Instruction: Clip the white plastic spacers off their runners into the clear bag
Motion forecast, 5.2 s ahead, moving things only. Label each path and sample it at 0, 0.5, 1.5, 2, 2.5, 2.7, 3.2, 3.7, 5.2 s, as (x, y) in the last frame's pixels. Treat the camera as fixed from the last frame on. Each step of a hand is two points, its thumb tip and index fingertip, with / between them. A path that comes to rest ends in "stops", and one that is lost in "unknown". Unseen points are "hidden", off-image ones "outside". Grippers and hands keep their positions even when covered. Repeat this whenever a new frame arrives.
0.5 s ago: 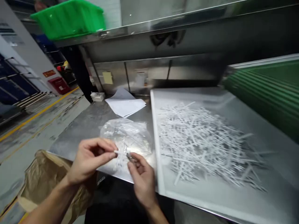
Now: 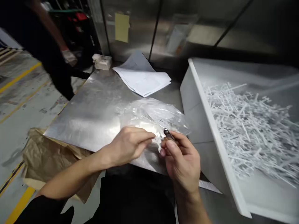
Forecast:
metal nail clipper: (169, 136) (171, 140) (170, 152) (213, 113) (175, 146) (174, 153) (172, 152) (169, 129) (173, 139)
white plastic runner with spacers: (158, 138) (157, 136) (143, 155) (161, 114) (146, 148) (142, 158) (152, 140) (127, 125) (154, 132)
left hand: (152, 138)/(157, 139) (149, 137)/(150, 138) (133, 150)/(139, 152) (148, 104)/(144, 103) unknown
right hand: (168, 138)/(167, 132) (168, 144)/(171, 140) (167, 155)/(168, 151) (203, 113)/(207, 112) (174, 146)/(175, 144) (172, 153)/(172, 152) (169, 153)/(171, 149) (165, 135)/(168, 134) (170, 142)/(172, 137)

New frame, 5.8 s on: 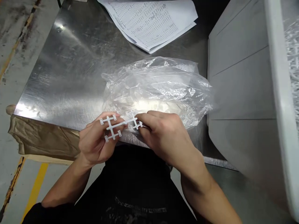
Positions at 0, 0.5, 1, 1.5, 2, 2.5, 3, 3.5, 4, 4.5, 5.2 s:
metal nail clipper: (143, 126) (143, 122) (151, 117) (154, 114) (148, 120) (146, 116) (171, 113) (147, 118) (150, 117) (150, 124) (190, 95)
white plastic runner with spacers: (121, 124) (124, 121) (126, 118) (128, 116) (127, 115) (123, 113) (124, 114) (124, 114) (123, 114) (124, 115) (129, 119)
right hand: (145, 124)/(140, 131) (144, 122)/(136, 124) (151, 117)/(135, 114) (150, 115)/(141, 114) (145, 117)/(136, 119) (145, 116)/(135, 115) (162, 109)/(153, 105) (148, 119)/(140, 117) (149, 119)/(142, 117) (147, 118)/(139, 119) (177, 91)/(167, 92)

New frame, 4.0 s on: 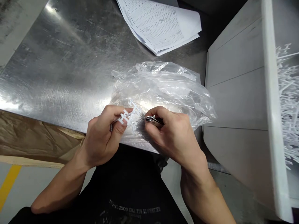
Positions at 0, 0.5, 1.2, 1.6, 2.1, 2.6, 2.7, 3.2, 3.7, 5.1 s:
metal nail clipper: (153, 120) (153, 127) (198, 102) (267, 95) hidden (251, 149) (196, 129) (173, 115) (203, 121) (182, 121)
white plastic runner with spacers: (129, 115) (130, 116) (136, 121) (175, 126) (167, 111) (168, 105) (168, 89) (170, 87) (174, 119) (169, 123)
clear plastic bag: (163, 98) (163, 98) (161, 100) (162, 100) (236, 66) (204, 83) (204, 83) (162, 88) (174, 86) (166, 89)
left hand: (126, 120)/(131, 112) (126, 120)/(130, 113) (129, 125)/(134, 123) (163, 127)/(167, 134) (158, 110)/(157, 115) (166, 109)/(166, 107) (173, 97)/(174, 89) (175, 93)/(175, 80) (164, 115)/(167, 116) (159, 122)/(167, 125)
right hand: (152, 121)/(145, 119) (150, 121)/(142, 121) (186, 97)/(175, 97) (228, 77)/(255, 18) unknown

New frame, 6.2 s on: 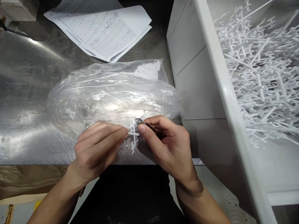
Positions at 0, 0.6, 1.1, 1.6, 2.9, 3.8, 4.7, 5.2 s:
metal nail clipper: (143, 124) (145, 123) (142, 126) (140, 124) (139, 128) (138, 126) (139, 133) (138, 128)
white plastic runner with spacers: (133, 134) (135, 133) (135, 133) (134, 131) (124, 123) (125, 121) (128, 118) (130, 117)
left hand: (122, 135)/(128, 134) (124, 133)/(130, 134) (125, 133)/(130, 133) (122, 132)/(131, 132) (116, 125)/(118, 127) (117, 123)/(120, 124) (118, 121)/(122, 123) (119, 118)/(125, 121)
right hand: (138, 125)/(140, 129) (139, 125)/(141, 129) (138, 128)/(140, 132) (134, 127)/(137, 131) (133, 132)/(138, 131) (133, 128)/(136, 128) (132, 137)/(136, 134) (134, 130)/(139, 135)

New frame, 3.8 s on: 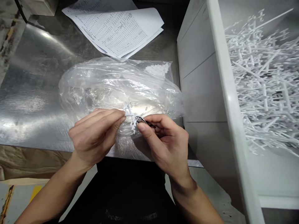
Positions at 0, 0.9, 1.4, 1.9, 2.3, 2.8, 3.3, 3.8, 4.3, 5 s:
metal nail clipper: (143, 122) (143, 129) (143, 124) (153, 120) (154, 120) (153, 118) (153, 122) (153, 124) (152, 119) (148, 123)
white plastic runner with spacers: (130, 116) (133, 114) (136, 114) (138, 119) (141, 128) (142, 127) (143, 128) (143, 129) (143, 126) (133, 115)
left hand: (122, 118)/(126, 118) (124, 116)/(128, 118) (125, 114)/(130, 117) (128, 120)/(133, 119) (130, 129)/(138, 128) (127, 127)/(138, 128) (128, 128)/(140, 128) (127, 128)/(139, 129) (128, 125)/(139, 128) (124, 117)/(129, 116)
right hand: (137, 124)/(140, 125) (136, 132)/(141, 130) (139, 126)/(142, 131) (146, 122)/(152, 119) (145, 122)/(149, 121) (148, 119)/(151, 122) (146, 125)/(151, 125) (146, 125)/(151, 126) (145, 121)/(150, 123) (143, 124)/(147, 127)

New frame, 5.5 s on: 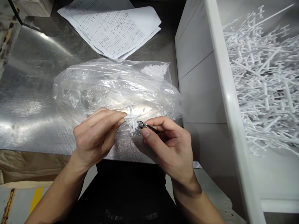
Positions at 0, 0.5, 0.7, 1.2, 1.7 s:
white plastic runner with spacers: (131, 118) (134, 113) (132, 111) stops
left hand: (123, 120)/(129, 120) (124, 115)/(129, 116) (123, 113)/(128, 114) (124, 115)/(130, 116) (125, 111)/(129, 115)
right hand: (138, 128)/(143, 129) (140, 122)/(144, 127) (144, 123)/(147, 126) (134, 131)/(142, 127) (136, 121)/(141, 126)

